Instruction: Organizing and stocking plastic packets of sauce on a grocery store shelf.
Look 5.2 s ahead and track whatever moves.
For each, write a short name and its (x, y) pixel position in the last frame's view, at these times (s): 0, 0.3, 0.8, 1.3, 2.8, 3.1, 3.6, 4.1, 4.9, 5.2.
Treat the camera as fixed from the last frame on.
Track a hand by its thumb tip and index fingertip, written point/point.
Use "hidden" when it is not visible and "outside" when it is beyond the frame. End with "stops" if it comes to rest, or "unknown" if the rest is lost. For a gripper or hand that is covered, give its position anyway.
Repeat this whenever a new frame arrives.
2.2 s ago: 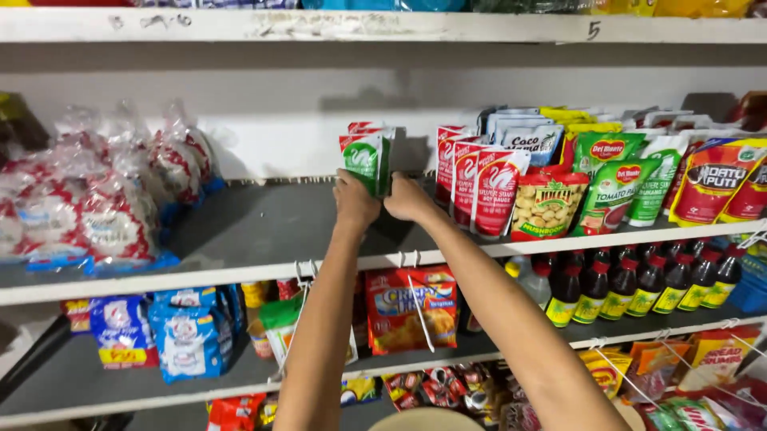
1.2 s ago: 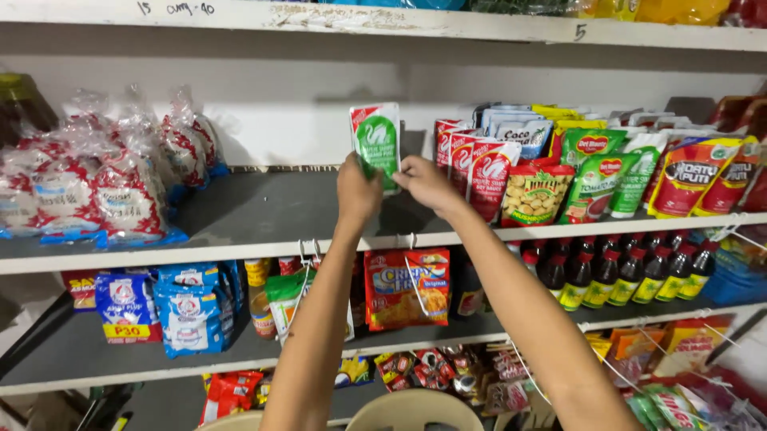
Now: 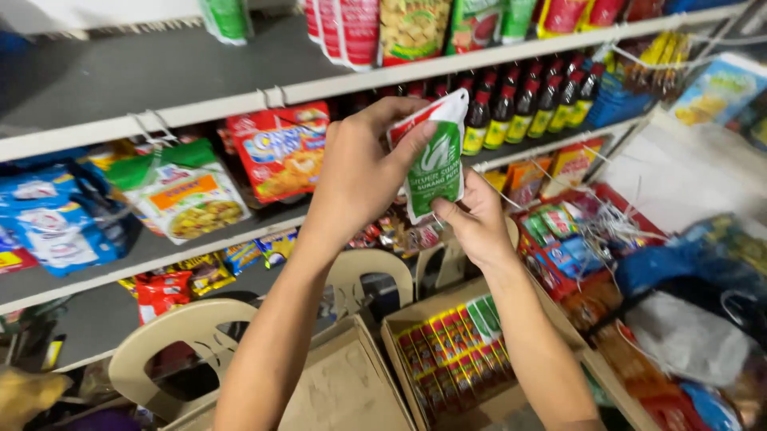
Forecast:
green and white vinegar pouch: (433, 156) (470, 197) (550, 270) (541, 275) (497, 297) (501, 297) (501, 297) (518, 311) stops
left hand: (423, 128)/(414, 105) (466, 186)/(466, 184) (551, 274)/(553, 267) (548, 283)/(542, 279) (493, 304)/(483, 304) (495, 313)/(492, 293) (501, 321)/(493, 297) (505, 321)/(492, 309) (443, 287)/(440, 277) (356, 272)/(353, 261)
right hand: (434, 200)/(437, 171) (493, 221)/(493, 198) (557, 234)/(559, 232) (535, 252)/(530, 250) (503, 315)/(504, 295) (497, 316)/(504, 300) (498, 323)/(506, 303) (507, 332)/(506, 315) (450, 302)/(447, 303) (416, 268)/(408, 271)

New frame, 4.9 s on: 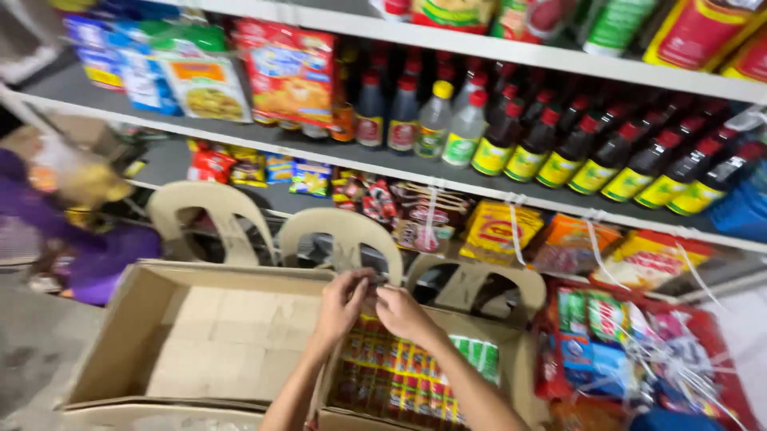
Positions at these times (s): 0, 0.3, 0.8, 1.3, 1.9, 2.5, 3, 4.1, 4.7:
green and white vinegar pouch: hidden hidden hidden outside outside outside outside outside (400, 150)
left hand: (366, 284)/(371, 275) (271, 228)/(276, 219) (187, 52)/(161, 5) outside outside outside outside outside (414, 90)/(415, 89)
right hand: (374, 301)/(374, 301) (325, 252)/(321, 251) (287, 88)/(283, 86) outside outside outside outside (331, 45)/(347, 2) (431, 199)/(441, 156)

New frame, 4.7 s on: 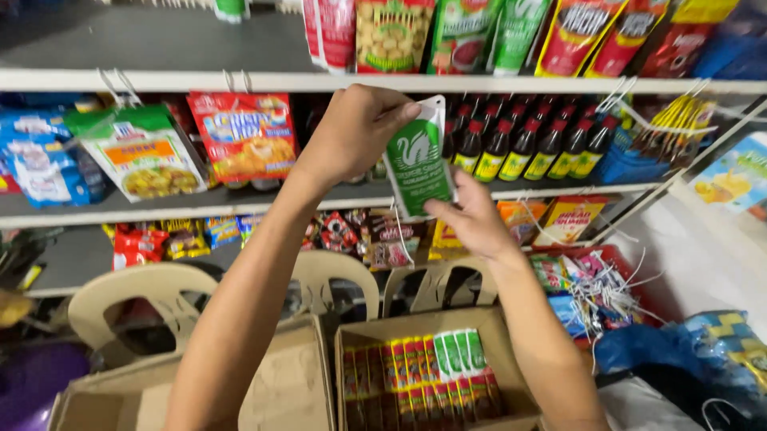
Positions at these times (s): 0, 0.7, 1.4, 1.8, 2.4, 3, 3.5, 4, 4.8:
green and white vinegar pouch: (419, 160) (468, 278) (419, 377) (395, 408) (353, 408) (353, 404) (357, 408) (347, 421) (347, 430)
left hand: (415, 112)/(409, 112) (448, 312)/(443, 276) (421, 400)/(416, 381) (397, 429)/(388, 420) (370, 425)/(353, 419) (360, 422)/(350, 423) (354, 404)/(336, 412) (350, 421)/(339, 422) outside
right hand: (428, 203)/(427, 166) (479, 245)/(490, 233) (426, 352)/(425, 342) (400, 382)/(398, 376) (362, 385)/(356, 383) (358, 379)/(352, 376) (376, 422)/(376, 424) outside/(359, 428) (356, 396)/(352, 402)

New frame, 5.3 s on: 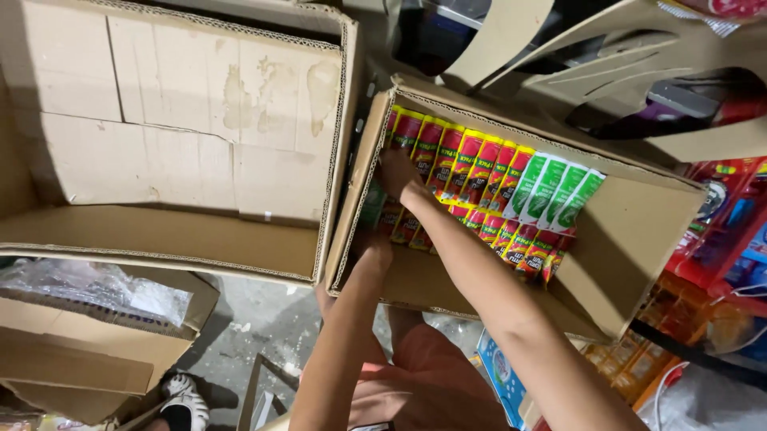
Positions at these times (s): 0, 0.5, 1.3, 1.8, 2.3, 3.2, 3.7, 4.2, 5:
green and white vinegar pouch: (373, 204) (369, 214) (347, 309) stops
left hand: (373, 243)/(367, 220) (389, 242)/(386, 219) (514, 271)/(553, 125) unknown
right hand: (375, 167)/(372, 161) (393, 204)/(390, 191) unknown

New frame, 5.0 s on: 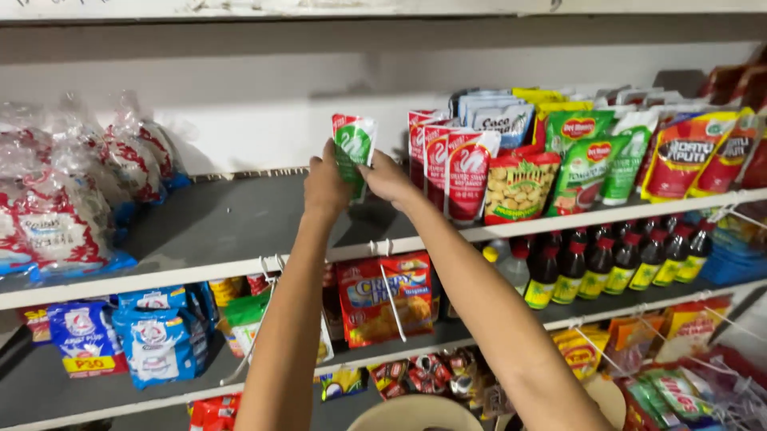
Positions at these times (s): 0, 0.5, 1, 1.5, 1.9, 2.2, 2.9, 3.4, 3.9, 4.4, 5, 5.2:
green and white vinegar pouch: (354, 153) (387, 187) (450, 268) (510, 388) (585, 402) outside outside outside outside outside outside outside
left hand: (355, 179)/(327, 138) (389, 192)/(373, 195) (438, 294)/(412, 256) outside/(466, 393) outside/(553, 393) outside/(574, 422) outside outside outside outside outside outside
right hand: (358, 167)/(354, 157) (401, 190)/(388, 187) (439, 339)/(449, 254) outside/(517, 355) outside/(580, 400) outside outside outside outside outside outside outside

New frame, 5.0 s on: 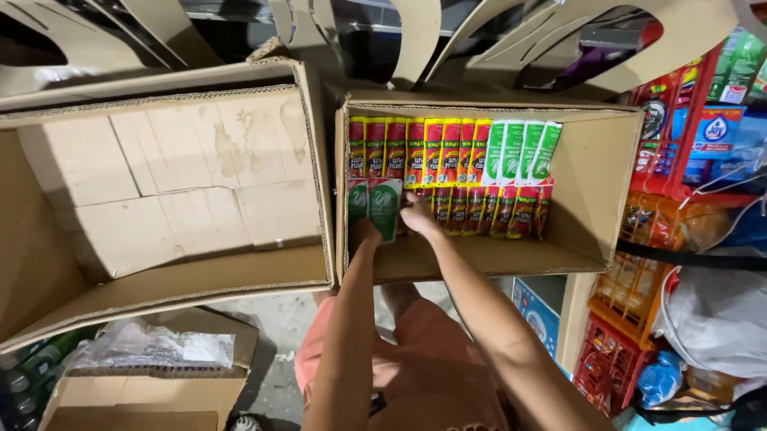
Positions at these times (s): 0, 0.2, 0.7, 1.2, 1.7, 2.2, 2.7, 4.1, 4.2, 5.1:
left hand: (380, 210)/(375, 212) (370, 203)/(366, 205) (372, 198)/(377, 174) (369, 198)/(378, 175) (370, 209)/(380, 181) (390, 237)/(379, 198) (398, 217)/(383, 163) unknown
right hand: (404, 211)/(396, 199) (402, 212)/(399, 197) (403, 191)/(403, 174) (405, 192)/(393, 160) (403, 217)/(391, 192) (394, 233)/(396, 208) (402, 213)/(411, 179) unknown

